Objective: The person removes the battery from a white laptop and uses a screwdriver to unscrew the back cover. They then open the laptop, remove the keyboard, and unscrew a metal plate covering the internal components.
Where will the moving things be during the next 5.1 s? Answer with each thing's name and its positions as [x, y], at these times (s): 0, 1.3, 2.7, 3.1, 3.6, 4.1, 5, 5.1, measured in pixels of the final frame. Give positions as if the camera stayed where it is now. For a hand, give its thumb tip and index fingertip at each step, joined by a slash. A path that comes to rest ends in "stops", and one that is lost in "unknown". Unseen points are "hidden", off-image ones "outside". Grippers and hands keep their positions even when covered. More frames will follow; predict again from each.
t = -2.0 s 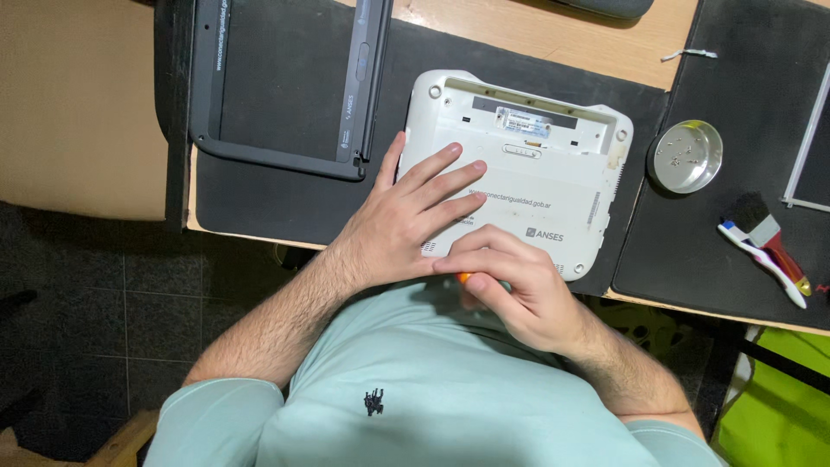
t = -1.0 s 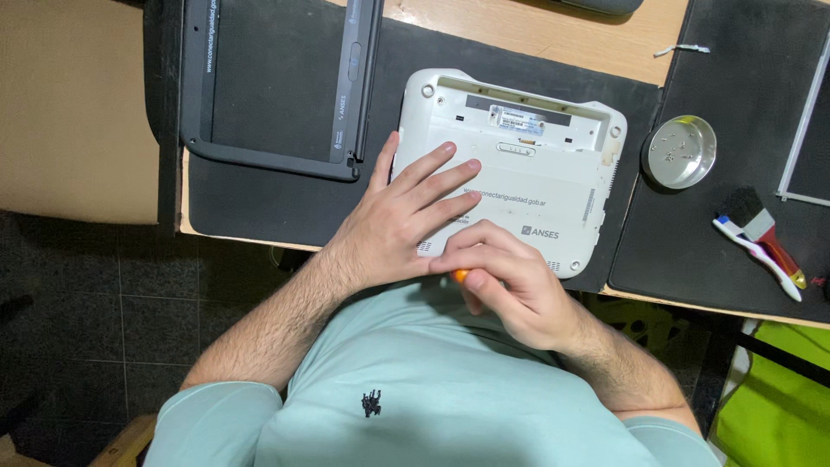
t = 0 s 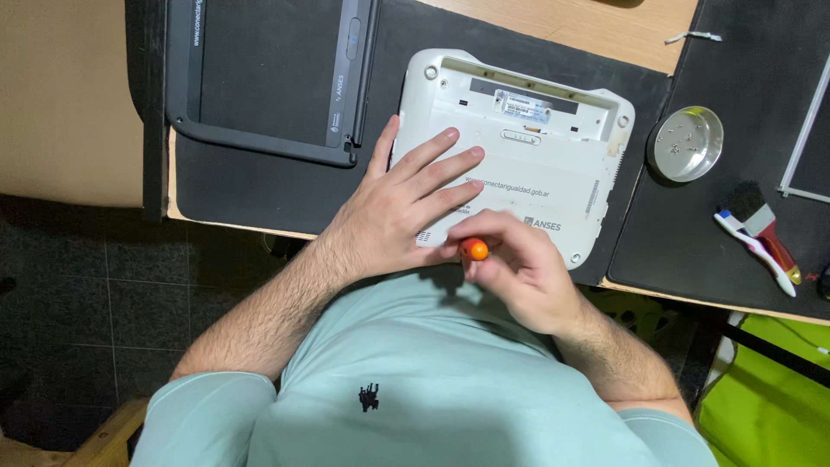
orange-handled screwdriver: [475, 249] [769, 199] [426, 231] [412, 231] [404, 240] [395, 251] stops
left hand: [471, 250]/[480, 188] [469, 251]/[476, 168] [415, 247]/[396, 192] [413, 242]/[395, 188] [413, 239]/[398, 188] stops
right hand: [475, 262]/[455, 233] [744, 158]/[761, 169] [416, 234]/[429, 193] [405, 231]/[406, 202] [384, 261]/[379, 222] [391, 268]/[375, 231] [394, 243]/[370, 251] [397, 243]/[375, 238]

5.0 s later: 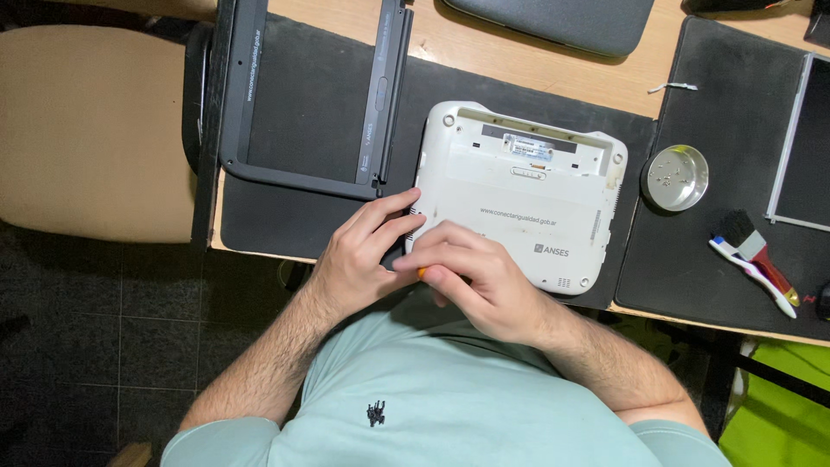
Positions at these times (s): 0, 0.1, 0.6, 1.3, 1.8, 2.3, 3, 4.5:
orange-handled screwdriver: [423, 272] [423, 271] [427, 275] [427, 270] [432, 269] [423, 269] [465, 242] [680, 239]
left hand: [432, 261]/[423, 219] [432, 261]/[423, 219] [434, 260]/[425, 220] [432, 258]/[425, 219] [423, 245]/[426, 218] [427, 256]/[425, 218] [439, 265]/[424, 219] [444, 214]/[450, 189]
right hand: [427, 264]/[405, 272] [428, 265]/[407, 262] [411, 284]/[413, 267] [426, 267]/[414, 272] [411, 292]/[419, 261] [426, 262]/[395, 259] [464, 251]/[447, 229] [620, 236]/[648, 256]

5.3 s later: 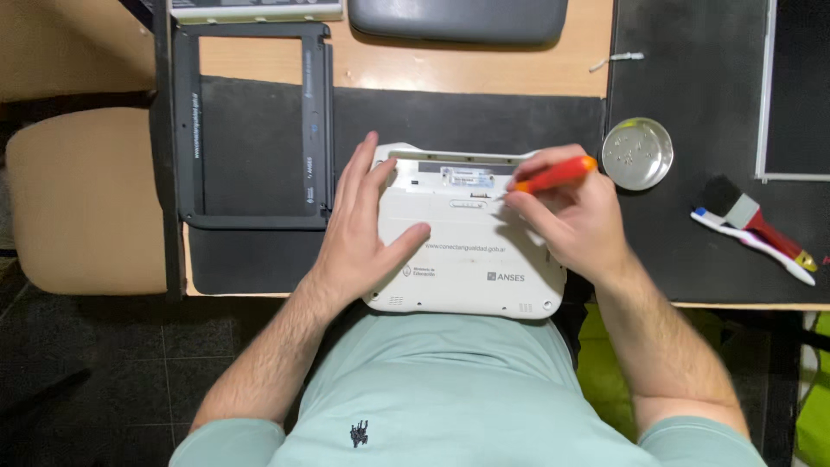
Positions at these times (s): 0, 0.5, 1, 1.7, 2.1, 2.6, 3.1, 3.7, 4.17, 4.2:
orange-handled screwdriver: [547, 178] [468, 183] [458, 193] [458, 196] [459, 196] [458, 192] [561, 190] [570, 200] stops
left hand: [427, 226]/[396, 160] [427, 211]/[405, 155] [439, 222]/[408, 153] [447, 222]/[425, 158] [447, 220]/[427, 155] [448, 221]/[430, 161] [445, 224]/[428, 153] [509, 224]/[502, 162] stops
right hand: [508, 194]/[523, 170] [444, 192]/[454, 182] [438, 199]/[443, 195] [445, 199]/[445, 193] [441, 199]/[450, 193] [444, 191]/[454, 191] [537, 194]/[546, 185] [548, 208]/[553, 197] [547, 199]/[552, 194] [547, 198]/[550, 193]

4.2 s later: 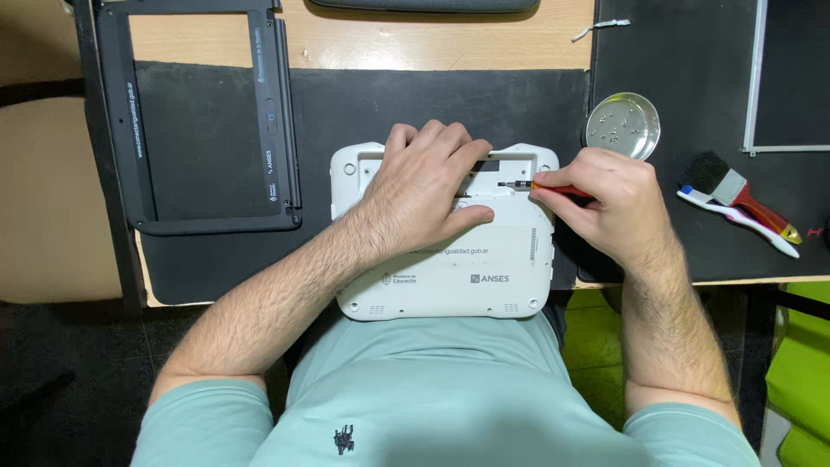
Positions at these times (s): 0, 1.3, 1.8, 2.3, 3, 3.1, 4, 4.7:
white laptop: [444, 233] [460, 252] [470, 237] [304, 295] [413, 239] [419, 238] [429, 236] [435, 235]
orange-handled screwdriver: [552, 189] [598, 221] [598, 221] [598, 221] [598, 221] [598, 221] [615, 207] [617, 209]
left hand: [490, 213]/[481, 151] [478, 148]/[471, 150] [338, 138]/[387, 113] [144, 265]/[249, 221] [349, 235]/[287, 176] [357, 238]/[295, 179] [362, 338]/[347, 260] [345, 358]/[341, 271]
right hand: [531, 183]/[535, 179] [604, 242]/[589, 227] [452, 351]/[458, 258] [398, 339]/[386, 264] [463, 310]/[487, 261] [467, 310]/[495, 260] [610, 212]/[618, 198] [523, 297]/[565, 236]

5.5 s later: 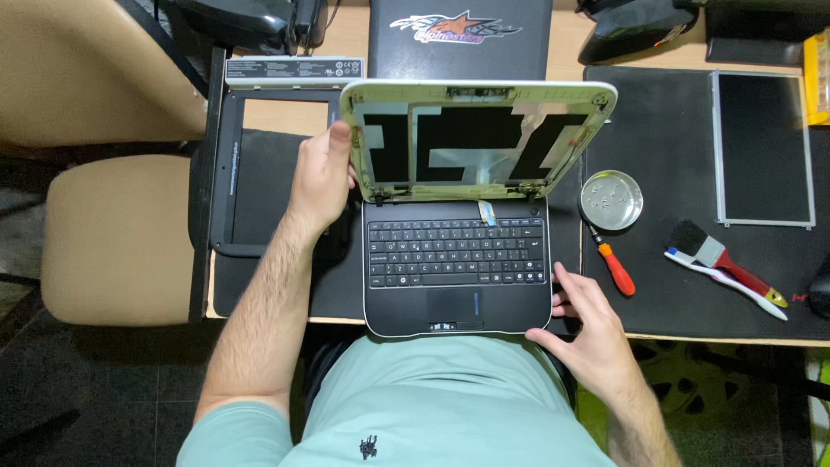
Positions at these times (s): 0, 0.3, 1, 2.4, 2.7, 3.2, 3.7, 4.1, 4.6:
laptop keyboard: [455, 253] [455, 253] [455, 253] [463, 294] [449, 300] stops
left hand: [340, 129]/[360, 168] [351, 83]/[368, 149] [419, 262]/[373, 203] [409, 294]/[409, 299] [417, 325]/[406, 310] [431, 333]/[430, 260] [426, 325]/[431, 261] [443, 325]/[431, 262] [442, 325]/[431, 262]
right hand: [529, 335]/[556, 264] [531, 333]/[550, 263] [532, 326]/[546, 273] [531, 297]/[534, 302] [523, 320]/[522, 314] [592, 271]/[611, 258] [608, 274]/[620, 256] [622, 276]/[624, 263] [619, 275]/[598, 240]

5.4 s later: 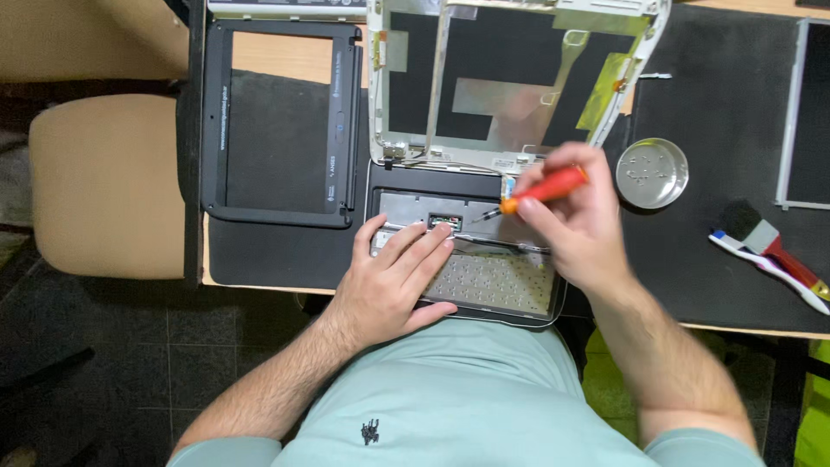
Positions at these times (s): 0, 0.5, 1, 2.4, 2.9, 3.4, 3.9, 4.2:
orange-handled screwdriver: [534, 193] [455, 177] [455, 173] [481, 177] [572, 183] [592, 238] stops
laptop keyboard: [464, 275] [464, 270] [463, 270] [464, 273] [461, 277] [466, 279] [430, 283] [319, 216]
left hand: [461, 310]/[454, 242] [460, 303]/[450, 244] [459, 301]/[451, 244] [460, 303]/[452, 246] [458, 304]/[444, 258] [455, 317]/[446, 262] [420, 334]/[410, 259] [326, 279]/[254, 219]
right hand: [522, 199]/[552, 159] [453, 196]/[468, 161] [455, 189]/[467, 164] [473, 194]/[485, 168] [551, 209]/[575, 140] [595, 258]/[616, 218] [527, 335]/[545, 264] [528, 281]/[539, 254]

